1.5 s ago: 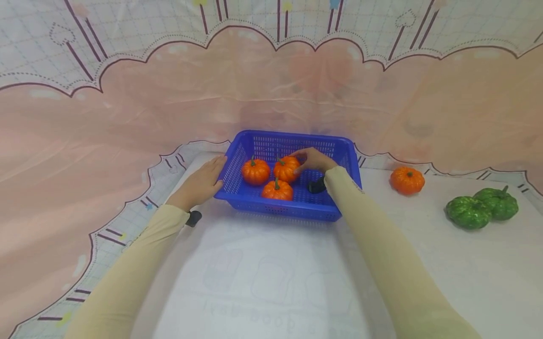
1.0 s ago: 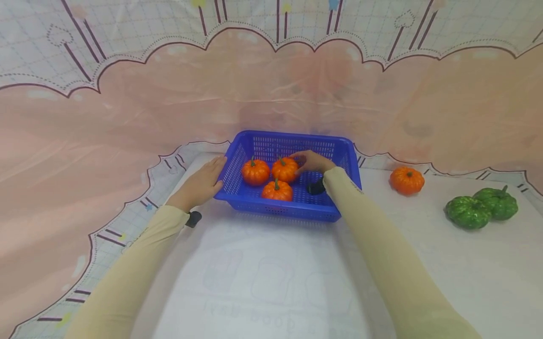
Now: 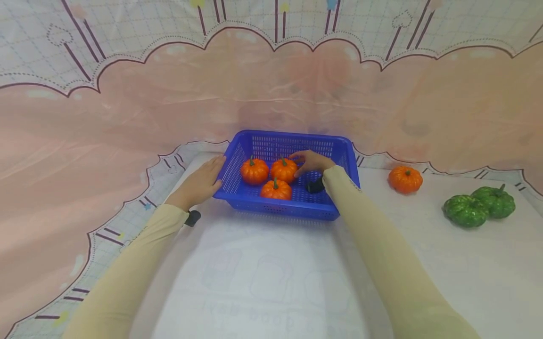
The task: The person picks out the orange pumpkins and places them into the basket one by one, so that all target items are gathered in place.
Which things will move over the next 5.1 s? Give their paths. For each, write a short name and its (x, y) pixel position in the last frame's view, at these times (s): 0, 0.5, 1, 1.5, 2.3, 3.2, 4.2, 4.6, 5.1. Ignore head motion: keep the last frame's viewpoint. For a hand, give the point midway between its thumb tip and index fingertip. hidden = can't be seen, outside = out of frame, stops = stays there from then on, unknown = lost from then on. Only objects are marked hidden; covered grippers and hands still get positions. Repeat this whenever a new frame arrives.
right hand: (285, 167) (285, 159) (284, 146) (287, 136) (294, 127) (303, 120) (346, 120) (367, 122) (389, 130)

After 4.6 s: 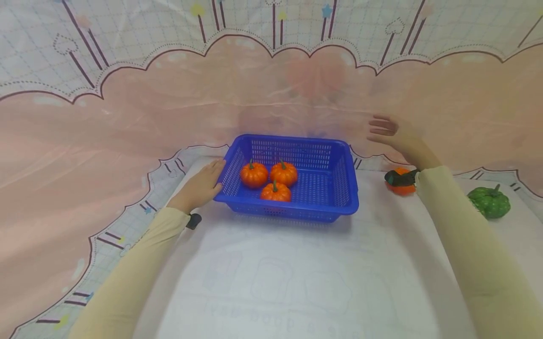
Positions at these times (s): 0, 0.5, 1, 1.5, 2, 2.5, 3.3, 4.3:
right hand: (364, 125) (385, 132) (403, 143) (409, 158) (408, 169) (408, 174) (405, 178) (403, 179)

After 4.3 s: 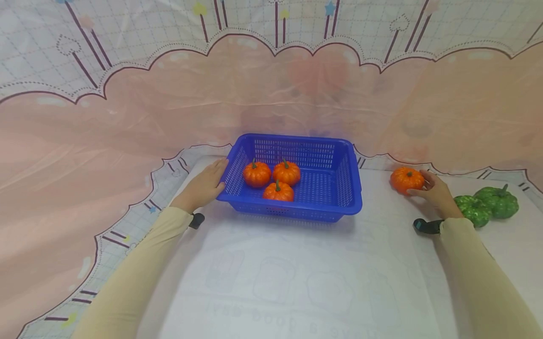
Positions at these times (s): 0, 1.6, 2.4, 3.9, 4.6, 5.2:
small orange pumpkin: (407, 181) (409, 174) hidden (379, 151) (348, 151) (326, 158)

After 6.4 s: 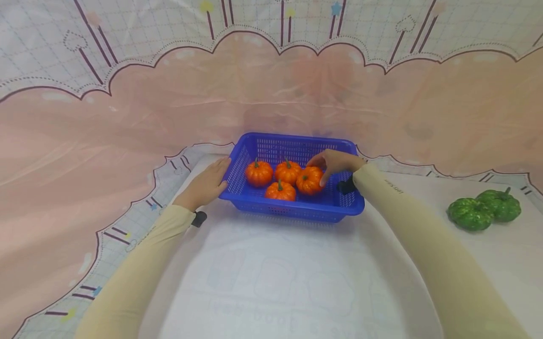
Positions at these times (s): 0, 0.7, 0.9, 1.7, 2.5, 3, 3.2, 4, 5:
right hand: (306, 176) (302, 176) (302, 176) (304, 176) (305, 178) (304, 178) (305, 178) (306, 172) (314, 154)

